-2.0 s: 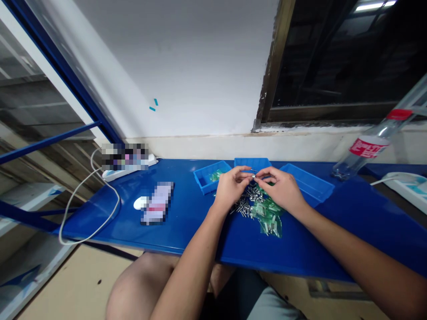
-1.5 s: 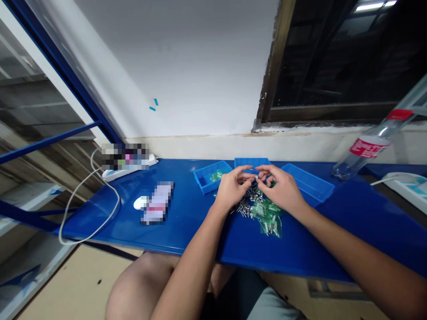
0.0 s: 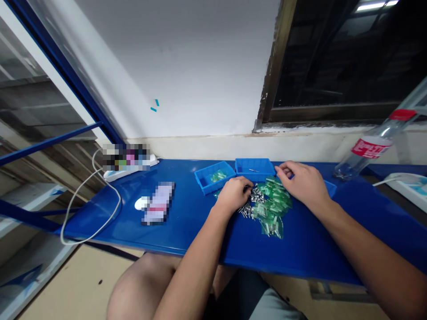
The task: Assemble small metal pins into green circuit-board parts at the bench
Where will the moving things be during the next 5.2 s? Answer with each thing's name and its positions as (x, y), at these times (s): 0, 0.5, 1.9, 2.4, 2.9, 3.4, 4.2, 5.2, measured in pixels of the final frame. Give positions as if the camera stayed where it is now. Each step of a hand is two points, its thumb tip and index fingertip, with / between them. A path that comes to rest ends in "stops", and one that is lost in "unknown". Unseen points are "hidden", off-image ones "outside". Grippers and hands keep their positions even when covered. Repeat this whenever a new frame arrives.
left hand: (249, 190)/(255, 188) (247, 190)/(256, 189) (254, 180)/(256, 174) (262, 183)/(260, 179) (253, 184)/(259, 176) (257, 180)/(259, 173) (253, 182)/(256, 172) (256, 192)/(259, 186)
right hand: (278, 170)/(280, 173) (271, 174)/(271, 176) (259, 182)/(257, 177) (261, 183)/(258, 181) (258, 181)/(258, 180) (262, 182)/(256, 179) (258, 181)/(259, 176) (281, 175)/(281, 174)

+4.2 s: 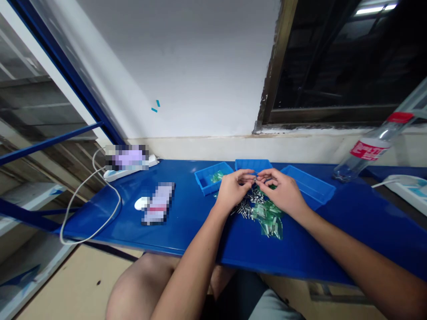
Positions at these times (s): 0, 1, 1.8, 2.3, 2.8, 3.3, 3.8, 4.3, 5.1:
left hand: (253, 183)/(256, 173) (256, 192)/(259, 187) (248, 192)/(258, 187) (249, 184)/(258, 177) (257, 185)/(261, 176) (254, 183)/(261, 174) (261, 182)/(260, 181) (252, 183)/(257, 179) (260, 182)/(259, 183)
right hand: (258, 181)/(258, 177) (280, 176)/(281, 176) (271, 176)/(268, 177) (263, 183)/(259, 182) (259, 182)/(258, 181) (256, 184)/(260, 181) (260, 183)/(259, 180) stops

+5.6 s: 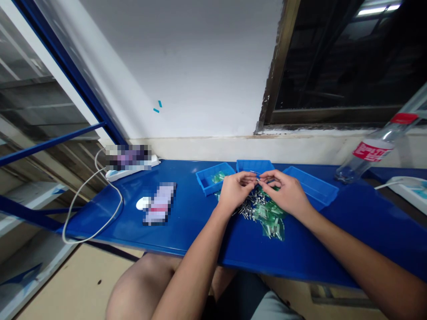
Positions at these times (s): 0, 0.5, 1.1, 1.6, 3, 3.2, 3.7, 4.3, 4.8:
left hand: (255, 184)/(257, 177) (258, 182)/(256, 171) (259, 191)/(260, 187) (259, 195)/(260, 191) (253, 183)/(258, 174) (254, 186)/(258, 175) (253, 180)/(256, 172) (255, 186)/(258, 171) (256, 181)/(255, 168)
right hand: (261, 183)/(260, 179) (262, 181)/(265, 172) (285, 176)/(284, 176) (281, 174)/(283, 173) (260, 183)/(258, 180) (260, 184)/(257, 182) (258, 182)/(253, 180) (260, 183)/(258, 179) (261, 183)/(257, 179)

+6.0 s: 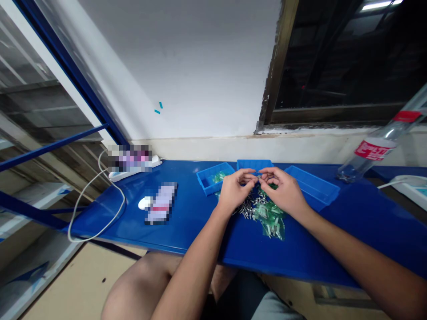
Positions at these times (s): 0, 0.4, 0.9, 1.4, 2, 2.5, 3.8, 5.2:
left hand: (257, 182)/(257, 172) (261, 181)/(262, 181) (254, 183)/(258, 178) (255, 182)/(254, 175) (267, 192)/(267, 184) (262, 194)/(265, 189) (259, 177)/(255, 164) (259, 177)/(252, 171)
right hand: (261, 180)/(259, 173) (261, 182)/(260, 179) (259, 180)/(260, 176) (260, 181)/(260, 174) (276, 172)/(272, 169) (280, 173)/(291, 185) (261, 179)/(262, 165) (264, 176)/(265, 173)

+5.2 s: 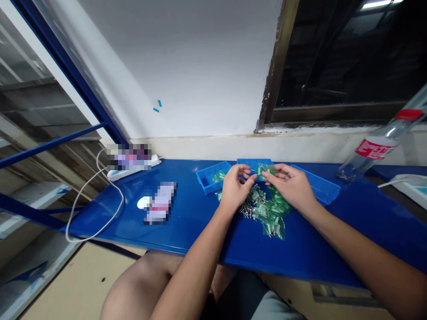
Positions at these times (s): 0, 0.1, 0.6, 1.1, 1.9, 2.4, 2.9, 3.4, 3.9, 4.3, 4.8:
small green plastic bag: (265, 172) (265, 172) (254, 172) (258, 171) (235, 168) (228, 172) (220, 175) stops
left hand: (259, 176)/(252, 170) (261, 177)/(257, 172) (259, 175)/(257, 178) (252, 174)/(252, 172) (238, 170)/(238, 157) (227, 172)/(225, 171) (251, 178)/(255, 170) (260, 180)/(254, 162) (260, 178)/(252, 164) (261, 185)/(268, 174) (258, 175)/(258, 174)
right hand: (264, 175)/(266, 172) (264, 175)/(268, 170) (264, 174)/(267, 165) (266, 174)/(265, 173) (268, 177)/(264, 181) (257, 188)/(252, 185) (255, 192)/(250, 192) (262, 176)/(259, 173) (261, 177)/(263, 169) (265, 172)/(263, 169) (262, 177)/(263, 175)

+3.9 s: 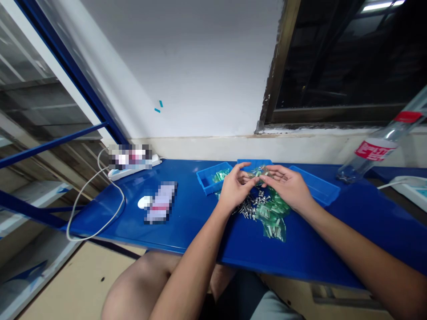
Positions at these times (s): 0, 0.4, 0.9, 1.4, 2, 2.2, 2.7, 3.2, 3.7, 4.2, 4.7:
left hand: (260, 179)/(252, 165) (261, 186)/(268, 175) (258, 175)/(258, 175) (270, 193)/(267, 171) (258, 175)/(258, 171) (259, 176)/(256, 169) (263, 180)/(259, 171) (257, 177)/(255, 167) (257, 176)/(258, 170) (258, 177)/(252, 164) (255, 179)/(262, 176)
right hand: (261, 178)/(263, 170) (266, 173)/(263, 170) (262, 177)/(263, 176) (267, 173)/(268, 164) (265, 173)/(262, 175) (263, 177)/(264, 176) (258, 184)/(258, 177) (262, 177)/(263, 172) (258, 182)/(258, 173) (263, 176)/(266, 170) (272, 173)/(268, 176)

